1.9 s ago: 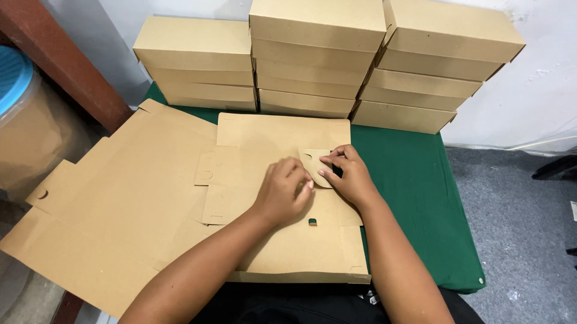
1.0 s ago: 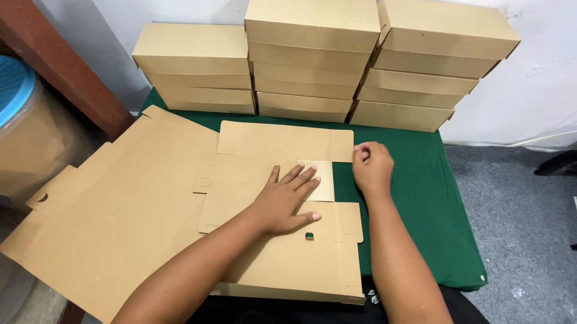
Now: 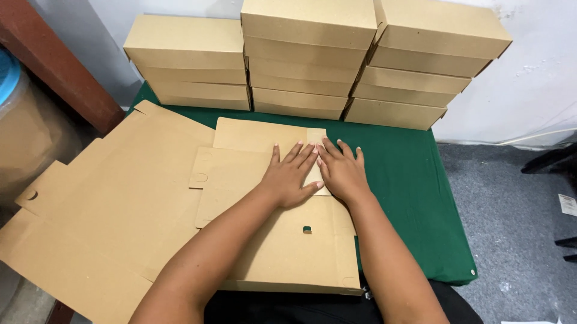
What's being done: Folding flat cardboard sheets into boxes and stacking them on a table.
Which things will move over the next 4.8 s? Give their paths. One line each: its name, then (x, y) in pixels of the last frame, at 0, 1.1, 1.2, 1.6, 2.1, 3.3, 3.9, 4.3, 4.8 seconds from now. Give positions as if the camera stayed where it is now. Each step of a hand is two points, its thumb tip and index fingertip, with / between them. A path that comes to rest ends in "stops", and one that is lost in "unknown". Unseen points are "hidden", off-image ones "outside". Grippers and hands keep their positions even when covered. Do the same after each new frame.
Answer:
left hand: (323, 183)/(317, 154) (319, 180)/(315, 152) (319, 181)/(316, 152) (318, 178)/(316, 151) (308, 176)/(309, 155) (313, 216)/(313, 189) (306, 209)/(310, 188) (306, 208)/(311, 187) (266, 178)/(253, 150)
right hand: (319, 161)/(318, 148) (334, 179)/(344, 171) (340, 183)/(353, 181) (344, 175)/(340, 183) (309, 186)/(317, 193) (334, 197)/(331, 207) (312, 184)/(319, 193) (323, 156)/(330, 165) (350, 156)/(353, 150)

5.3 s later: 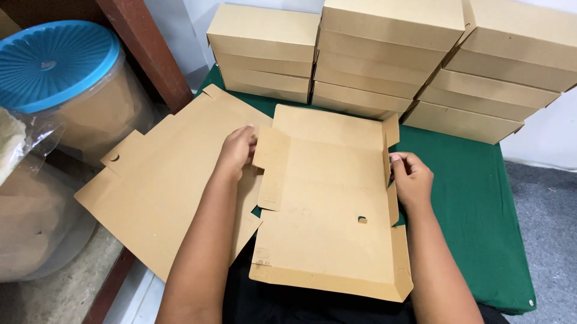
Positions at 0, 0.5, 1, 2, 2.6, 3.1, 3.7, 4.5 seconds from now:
brown cardboard box blank with small hole: (330, 191) (333, 193) (333, 193) (338, 192) (336, 191) (338, 191) (340, 191) (342, 193)
left hand: (254, 128)/(256, 127) (334, 172)/(317, 149) (295, 142)/(271, 116) (329, 146)/(315, 127) (290, 154)/(275, 134) (288, 168)/(294, 153) (304, 172)/(310, 162) (315, 166)/(309, 151)
right hand: (396, 158)/(391, 155) (390, 163)/(387, 160) (389, 163)/(385, 160) (391, 166)/(388, 161) (392, 165)/(388, 162) (394, 164)/(389, 161) (395, 166)/(390, 163) (390, 168)/(392, 157)

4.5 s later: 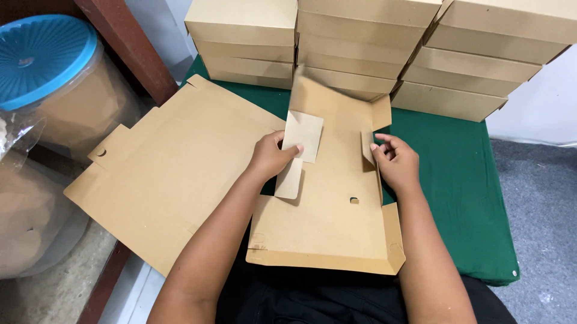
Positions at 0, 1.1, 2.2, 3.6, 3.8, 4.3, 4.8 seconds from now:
brown cardboard box blank with small hole: (329, 176) (334, 152) stops
left hand: (301, 149)/(294, 135) (302, 126)/(294, 106) (293, 172)/(289, 165) (299, 187)/(297, 188) (323, 188)/(321, 185) (328, 180)/(324, 178) (321, 193)/(317, 182)
right hand: (375, 149)/(377, 137) (382, 141)/(390, 136) (385, 141)/(392, 135) (334, 196)/(348, 200) (336, 192)/(348, 194) (334, 184)/(346, 188) (352, 186)/(358, 188)

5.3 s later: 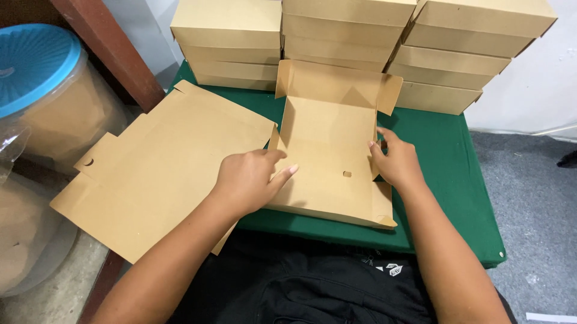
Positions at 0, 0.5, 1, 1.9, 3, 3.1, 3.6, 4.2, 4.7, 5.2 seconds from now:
brown cardboard box blank with small hole: (326, 149) (320, 162) (318, 163) (308, 164) stops
left hand: (291, 169)/(281, 156) (360, 135)/(339, 124) (358, 122)/(360, 126) (379, 134)/(356, 114) (261, 102)/(243, 101) (259, 101)/(243, 101) (277, 100)/(263, 87) (275, 103)/(268, 95) (273, 99)/(267, 90) (279, 97)/(275, 91)
right hand: (371, 145)/(377, 131) (372, 158)/(369, 153) (385, 120)/(384, 118) (391, 121)/(389, 116) (382, 122)/(384, 113) (383, 120)/(386, 111) (387, 112)/(389, 110) (391, 142)/(388, 119) (393, 137)/(388, 118) (391, 132)/(389, 120)

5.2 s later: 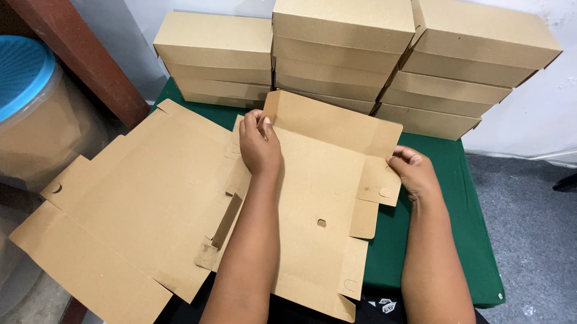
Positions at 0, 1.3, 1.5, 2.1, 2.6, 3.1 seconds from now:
left hand: (267, 123)/(263, 116) (343, 160)/(344, 160) (371, 201)/(374, 185) (349, 148)/(347, 120) (357, 156)/(363, 146) (355, 154)/(356, 144)
right hand: (386, 161)/(384, 148) (372, 156)/(389, 156) (374, 156)/(387, 157) (356, 173)/(362, 171) (397, 156)/(406, 166) (385, 151)/(384, 154)

